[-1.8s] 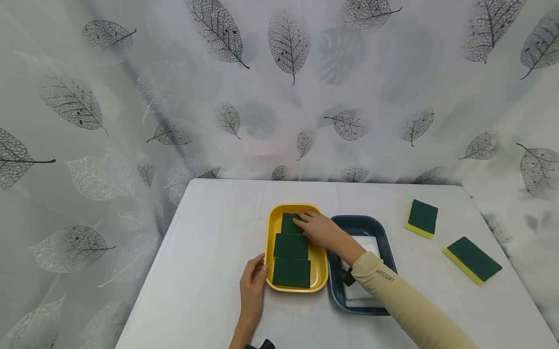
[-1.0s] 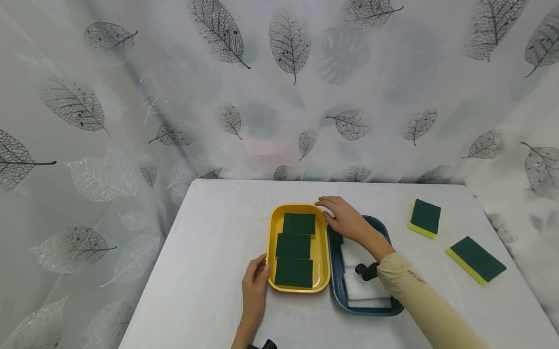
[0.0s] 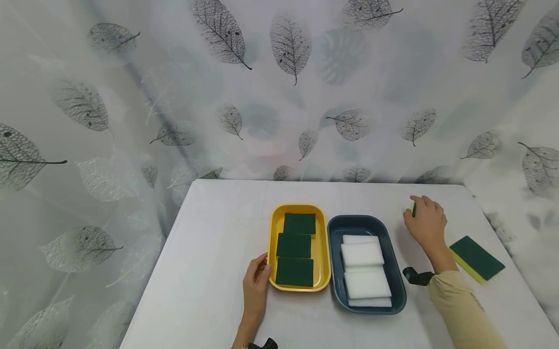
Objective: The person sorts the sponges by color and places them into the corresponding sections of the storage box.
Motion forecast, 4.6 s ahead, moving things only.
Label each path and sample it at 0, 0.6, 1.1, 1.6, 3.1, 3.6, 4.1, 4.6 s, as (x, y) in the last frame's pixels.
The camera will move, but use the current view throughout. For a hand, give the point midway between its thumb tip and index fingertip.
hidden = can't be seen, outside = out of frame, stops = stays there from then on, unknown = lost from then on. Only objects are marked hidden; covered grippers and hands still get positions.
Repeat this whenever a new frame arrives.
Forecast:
green and yellow sponge: (415, 209) (423, 211) (421, 210) (421, 210) (395, 206) (364, 211) (337, 216) (308, 220)
right hand: (413, 204) (421, 220) (419, 220) (418, 220) (400, 214) (372, 219) (345, 223) (320, 226)

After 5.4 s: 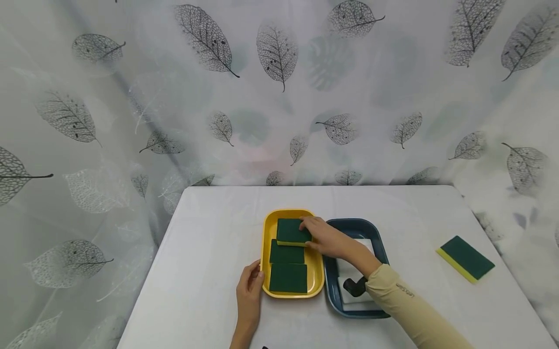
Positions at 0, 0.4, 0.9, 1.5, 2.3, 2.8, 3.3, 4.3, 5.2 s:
green and yellow sponge: (466, 259) (466, 259) (466, 259) (466, 259) (464, 258) (463, 258) (463, 258) (460, 258) (420, 248)
right hand: (304, 237) (305, 238) (327, 230) (387, 233) (478, 253) (477, 264) (478, 266) (474, 265) (430, 257)

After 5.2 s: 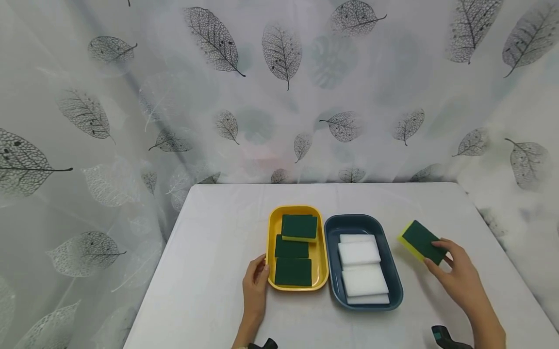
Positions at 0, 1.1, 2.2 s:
green and yellow sponge: (423, 242) (358, 240) hidden
right hand: (433, 251) (368, 251) unknown

